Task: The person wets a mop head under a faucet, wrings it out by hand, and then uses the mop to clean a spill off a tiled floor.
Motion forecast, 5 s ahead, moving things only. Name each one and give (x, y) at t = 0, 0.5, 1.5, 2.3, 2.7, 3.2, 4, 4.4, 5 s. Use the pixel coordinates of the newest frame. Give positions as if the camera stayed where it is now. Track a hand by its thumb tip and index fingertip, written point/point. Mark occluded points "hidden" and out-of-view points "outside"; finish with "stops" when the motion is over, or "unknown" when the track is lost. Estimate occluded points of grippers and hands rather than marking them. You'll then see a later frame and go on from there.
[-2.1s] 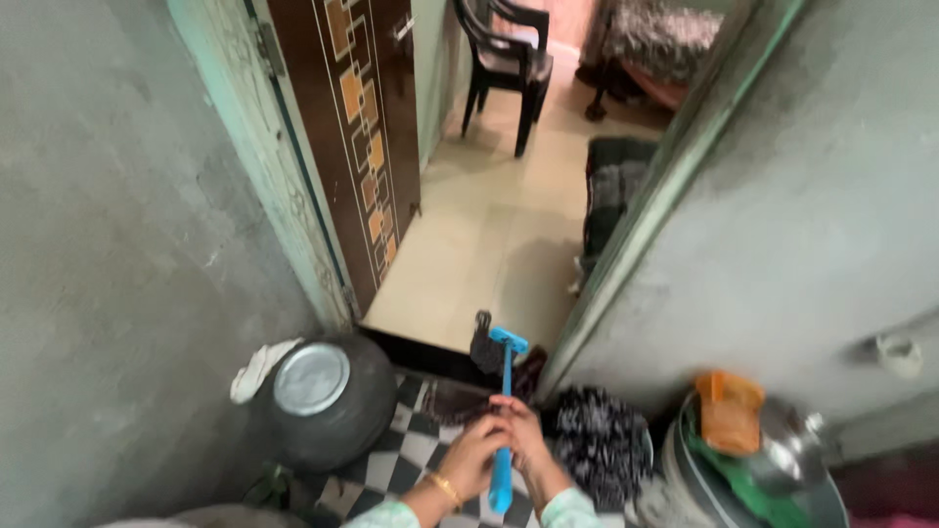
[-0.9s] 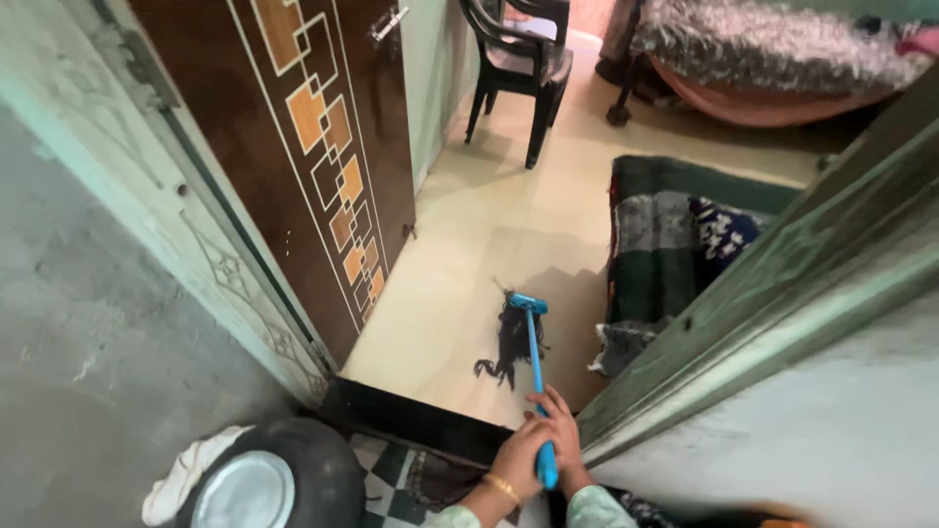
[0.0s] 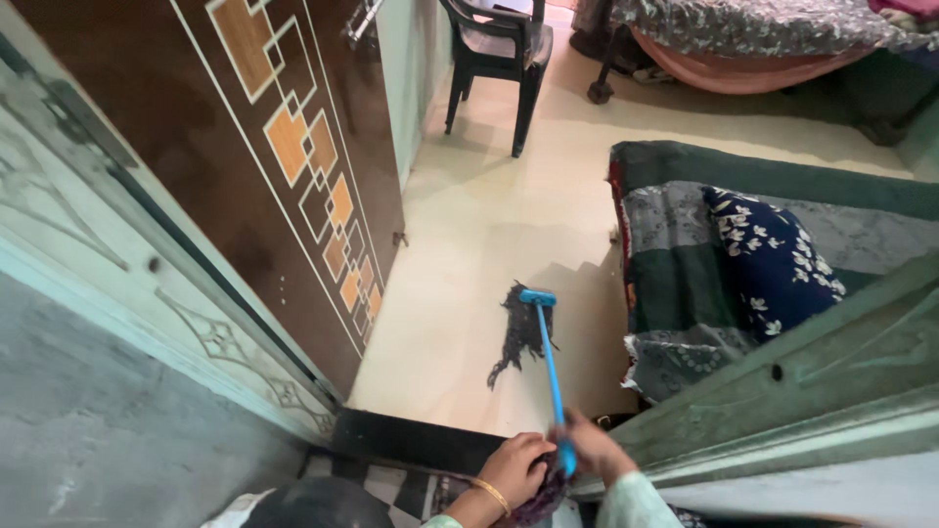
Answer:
blue-handled mop with dark strands: (550, 362) (572, 355) (423, 334) (421, 314) (469, 288) (590, 349) (473, 259) (444, 295) (550, 346)
left hand: (543, 465)/(551, 448) (531, 463)/(534, 451) (481, 400)/(484, 390) (446, 413)/(448, 402) (449, 410)/(451, 398) (480, 416)/(482, 403) (431, 385)/(432, 374) (442, 386)/(443, 375) (463, 414)/(466, 399)
right hand: (550, 417)/(548, 412) (584, 458)/(595, 436) (471, 434)/(472, 406) (445, 372)/(448, 355) (491, 347)/(495, 333) (578, 416)/(586, 404) (467, 302)/(468, 302) (479, 355)/(480, 345) (571, 432)/(578, 416)

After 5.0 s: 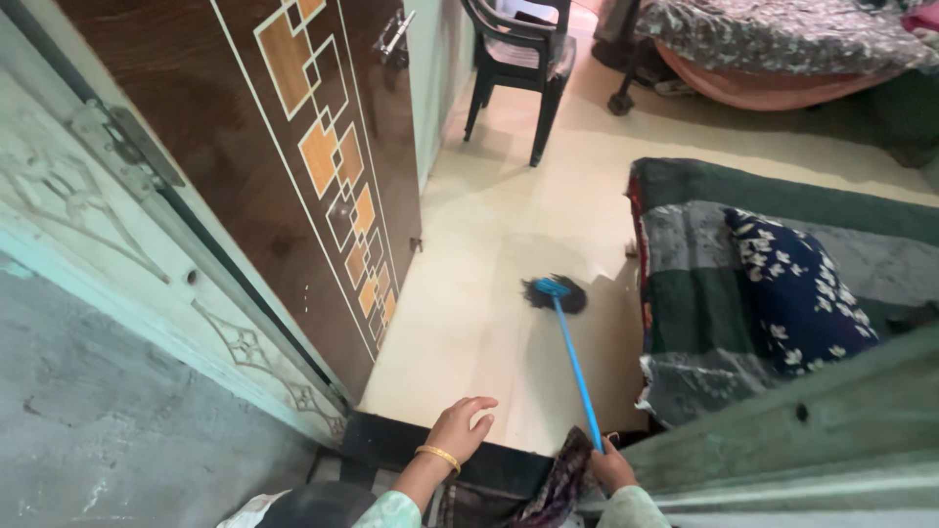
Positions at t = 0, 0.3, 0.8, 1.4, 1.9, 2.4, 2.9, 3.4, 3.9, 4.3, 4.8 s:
blue-handled mop with dark strands: (574, 356) (603, 414) (516, 381) (465, 295) (503, 264) (610, 334) (617, 427) (471, 391) (435, 377) (482, 380) (541, 356)
left hand: (490, 417)/(493, 403) (502, 430)/(506, 416) (504, 434)/(507, 421) (475, 405)/(477, 395) (478, 410)/(479, 399) (516, 436)/(519, 423) (506, 465)/(510, 449) (455, 487)/(465, 462) (455, 437)/(454, 395) (512, 445)/(511, 426) (560, 437)/(552, 414)
right hand: (589, 444)/(597, 429) (588, 520)/(615, 501) (534, 490)/(549, 454) (498, 361)/(497, 345) (531, 324)/(529, 313) (621, 407)/(627, 392) outside/(650, 508) (504, 512)/(509, 461) (461, 434)/(456, 397) (487, 425)/(481, 400) (540, 397)/(537, 381)

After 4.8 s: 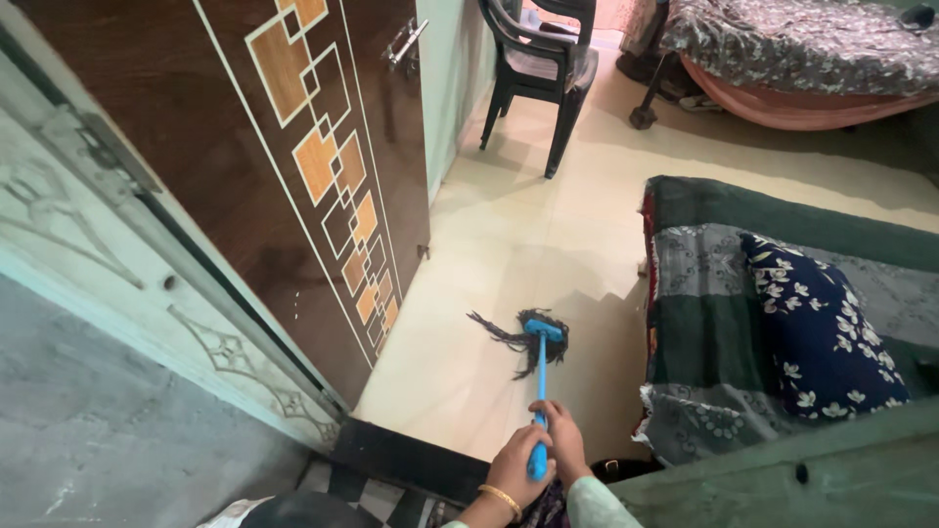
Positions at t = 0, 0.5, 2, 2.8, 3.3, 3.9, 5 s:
blue-handled mop with dark strands: (541, 377) (495, 343) (579, 425) (388, 395) (423, 407) (603, 458) (437, 498)
left hand: (558, 465)/(549, 440) (479, 423)/(482, 406) outside/(562, 518) (431, 512)/(405, 494) (463, 504)/(457, 493) outside outside
right hand: (539, 420)/(536, 403) (470, 382)/(475, 379) (552, 471)/(557, 460) (395, 440)/(394, 436) (422, 445)/(427, 441) (571, 500)/(578, 499) outside

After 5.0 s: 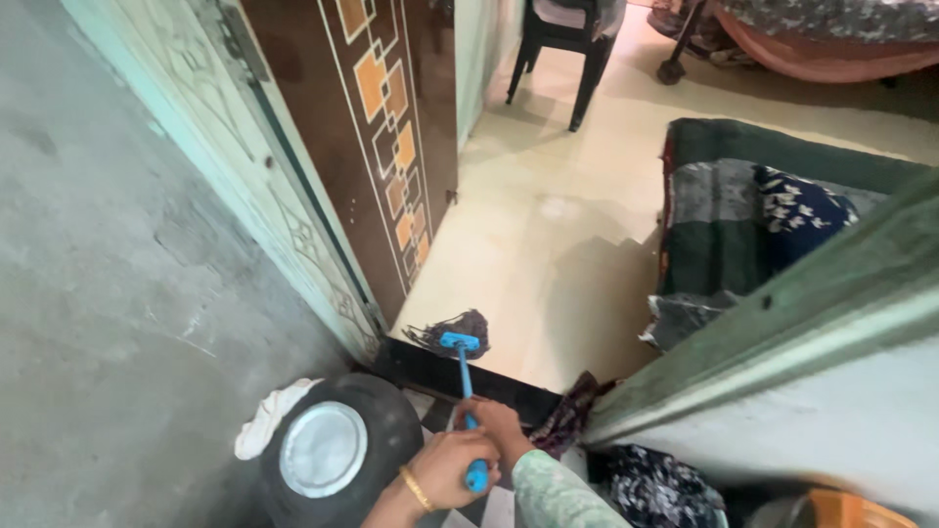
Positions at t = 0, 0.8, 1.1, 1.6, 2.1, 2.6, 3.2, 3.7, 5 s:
blue-handled mop with dark strands: (467, 386) (532, 394) (430, 361) (418, 376) (462, 318) (469, 302) (495, 262) (505, 209) (624, 359)
left hand: (494, 479)/(487, 466) (539, 508)/(525, 493) (460, 458)/(448, 448) (485, 464)/(473, 462) (504, 403)/(497, 344) (501, 400)/(506, 346) (497, 369)/(485, 331) (516, 330)/(505, 295) (532, 410)/(530, 366)
right hand: (457, 435)/(463, 425) (515, 437)/(519, 430) (432, 398)/(432, 392) (431, 422)/(431, 416) (494, 363)/(476, 358) (509, 358)/(493, 366) (516, 330)/(521, 319) (537, 253)/(533, 246) (603, 440)/(606, 422)

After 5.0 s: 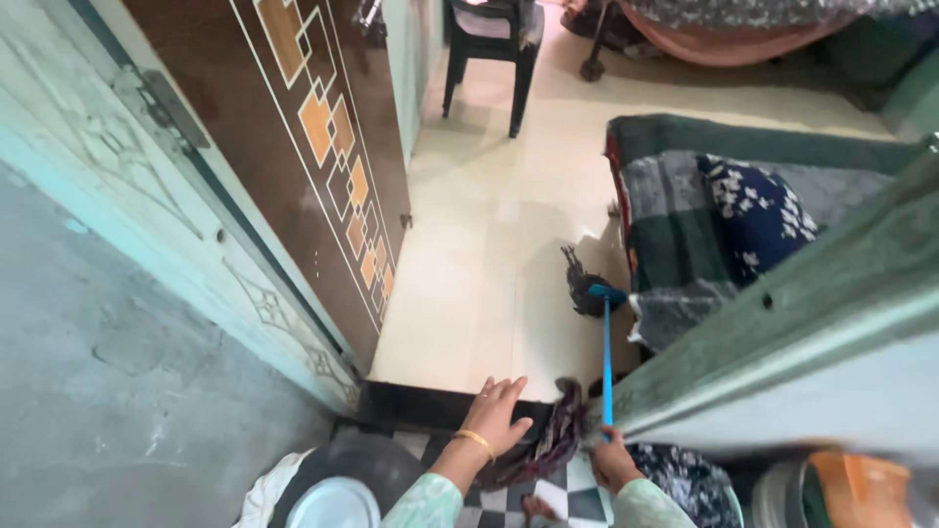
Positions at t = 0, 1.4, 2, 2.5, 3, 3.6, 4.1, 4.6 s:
blue-handled mop with dark strands: (607, 356) (489, 253) (559, 227) (629, 296) (587, 407) (539, 410) (554, 410) (411, 412)
left hand: (529, 421)/(522, 377) (518, 396)/(514, 371) (495, 377)/(488, 359) (511, 407)/(506, 380) (531, 480)/(532, 446) (513, 501)/(525, 437) (591, 520)/(573, 510) (449, 469)/(434, 464)
right hand: (596, 438)/(596, 420) (517, 323)/(513, 302) (588, 284)/(585, 279) (630, 366)/(625, 356) (568, 518)/(559, 497) (508, 475)/(513, 422) (537, 435)/(540, 425) (398, 429)/(394, 415)

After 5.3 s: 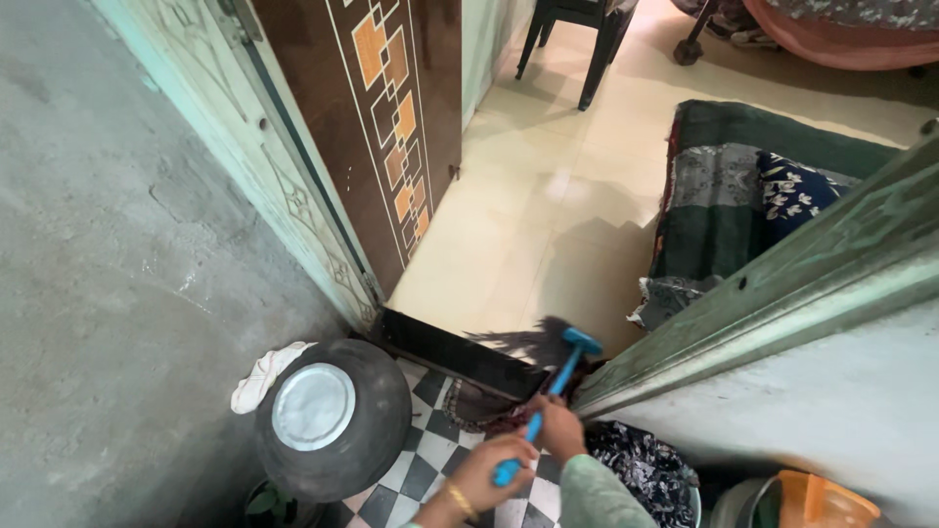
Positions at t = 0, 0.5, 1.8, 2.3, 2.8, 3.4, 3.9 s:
blue-handled mop with dark strands: (556, 387) (514, 360) (564, 368) (465, 339) (428, 374) (541, 413) (493, 444)
left hand: (532, 474)/(526, 465) (505, 434)/(490, 425) (549, 426)/(544, 418) (470, 401)/(467, 393) (495, 445)/(481, 439) (555, 520)/(543, 505) (566, 515)/(544, 495)
right hand: (529, 419)/(532, 410) (496, 394)/(498, 382) (541, 405)/(543, 386) (460, 368)/(455, 359) (445, 404)/(441, 403) (531, 448)/(531, 434) (501, 432)/(506, 419)

